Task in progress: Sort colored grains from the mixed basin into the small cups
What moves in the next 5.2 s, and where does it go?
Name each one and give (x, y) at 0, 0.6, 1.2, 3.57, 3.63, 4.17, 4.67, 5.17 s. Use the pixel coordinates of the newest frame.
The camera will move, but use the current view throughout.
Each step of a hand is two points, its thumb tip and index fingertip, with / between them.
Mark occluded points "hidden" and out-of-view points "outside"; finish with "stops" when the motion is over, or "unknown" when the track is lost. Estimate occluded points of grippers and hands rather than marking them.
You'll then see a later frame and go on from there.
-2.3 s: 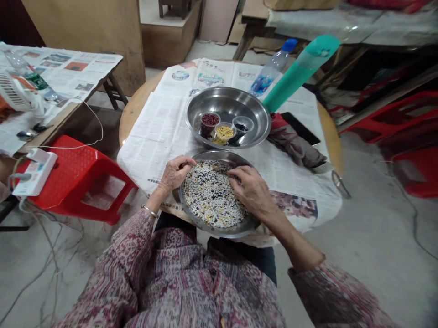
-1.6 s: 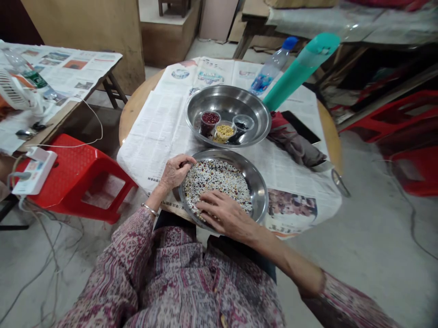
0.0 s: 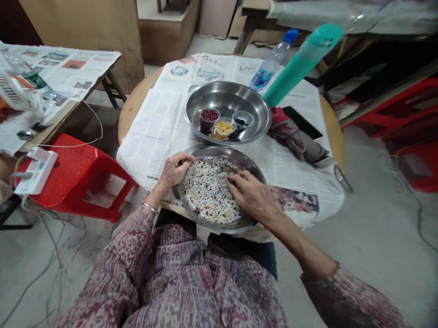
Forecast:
right hand: (228, 184)/(224, 179) (194, 189)/(187, 191) (234, 190)/(230, 189) (231, 192)/(231, 194) (231, 191)/(231, 194) (230, 193)/(231, 194) (230, 193)/(231, 193) (230, 189)/(228, 191)

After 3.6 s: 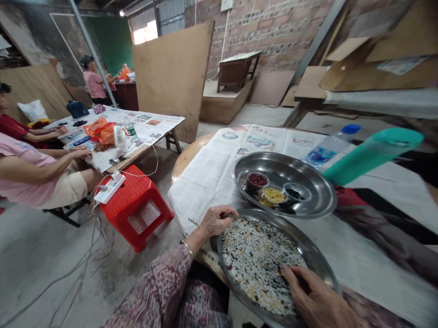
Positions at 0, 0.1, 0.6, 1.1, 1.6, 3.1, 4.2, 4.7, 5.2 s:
mixed colored grains: (262, 262) (262, 263) (263, 263) (262, 264) (260, 257) (265, 260) (272, 258) (259, 259) (266, 256)
right hand: (285, 269)/(285, 272) (285, 268)/(285, 272) (283, 270)/(286, 273) (284, 270)/(285, 271) (284, 265)/(281, 266) (277, 190)/(273, 192) (232, 252)/(230, 252) (260, 234)/(261, 224) (259, 286)/(255, 289)

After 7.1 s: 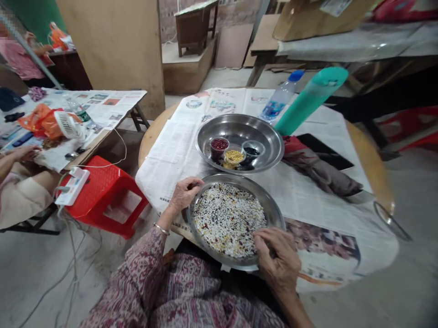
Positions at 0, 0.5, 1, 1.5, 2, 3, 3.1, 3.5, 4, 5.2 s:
left hand: (199, 188)/(203, 186) (199, 189)/(203, 187) (200, 190)/(204, 187) (228, 207)/(222, 194) (239, 234)/(242, 237) (238, 219)/(246, 221) (227, 213)/(235, 218) (217, 237)/(223, 234) (231, 219)/(236, 210) (223, 235)/(229, 219)
right hand: (257, 237)/(253, 239) (256, 239)/(254, 240) (257, 240)/(253, 241) (258, 242)/(254, 242) (260, 238)/(255, 241) (262, 236)/(255, 239) (263, 236)/(255, 239) (262, 236)/(255, 239) (263, 236)/(256, 239) (266, 237)/(257, 234)

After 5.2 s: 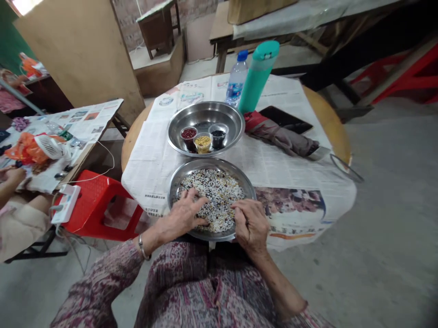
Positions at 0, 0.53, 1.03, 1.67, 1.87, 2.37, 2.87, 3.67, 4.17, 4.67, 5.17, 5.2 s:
left hand: (205, 217)/(207, 202) (226, 205)/(238, 188) (209, 220)/(209, 202) (212, 189)/(209, 174) (215, 190)/(215, 178) (206, 225)/(205, 225) (207, 208)/(210, 201) (209, 187)/(215, 186) (216, 209)/(223, 208) (220, 199)/(212, 176) (199, 196)/(205, 198) (195, 195)/(202, 197)

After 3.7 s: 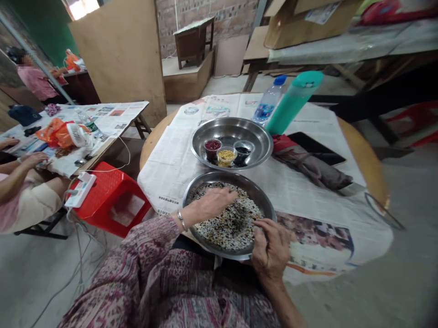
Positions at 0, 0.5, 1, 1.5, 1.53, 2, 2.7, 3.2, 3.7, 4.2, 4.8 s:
mixed colored grains: (228, 215) (224, 212) (228, 215) (227, 211) (227, 211) (225, 213) (221, 214) (223, 211) (223, 212) (221, 212) (220, 210)
left hand: (227, 200)/(233, 200) (232, 223)/(238, 224) (237, 214)/(232, 190) (216, 207)/(221, 210) (212, 204)/(218, 208) (199, 190)/(207, 192) (197, 184)/(203, 177) stops
right hand: (259, 231)/(253, 224) (258, 230)/(252, 224) (260, 230)/(252, 223) (261, 230)/(254, 224) (261, 230)/(254, 224) (254, 227)/(251, 223) (220, 206)/(216, 200) (205, 219)/(199, 215) (200, 198)/(200, 192) (237, 212)/(233, 212) (217, 228)/(215, 231)

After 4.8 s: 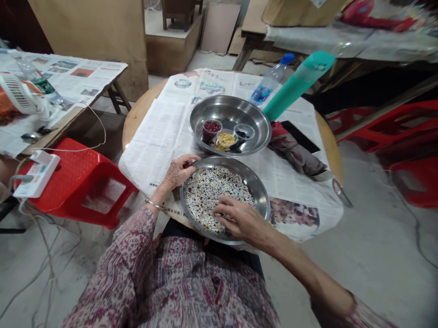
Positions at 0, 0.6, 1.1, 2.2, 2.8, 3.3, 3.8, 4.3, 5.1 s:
right hand: (216, 215)/(213, 218) (209, 182)/(204, 175) (226, 204)/(222, 207) (210, 192)/(206, 185) (219, 198)/(214, 198) (195, 203)/(191, 198) (235, 197)/(231, 192) (208, 208)/(199, 203) (227, 179)/(218, 173)

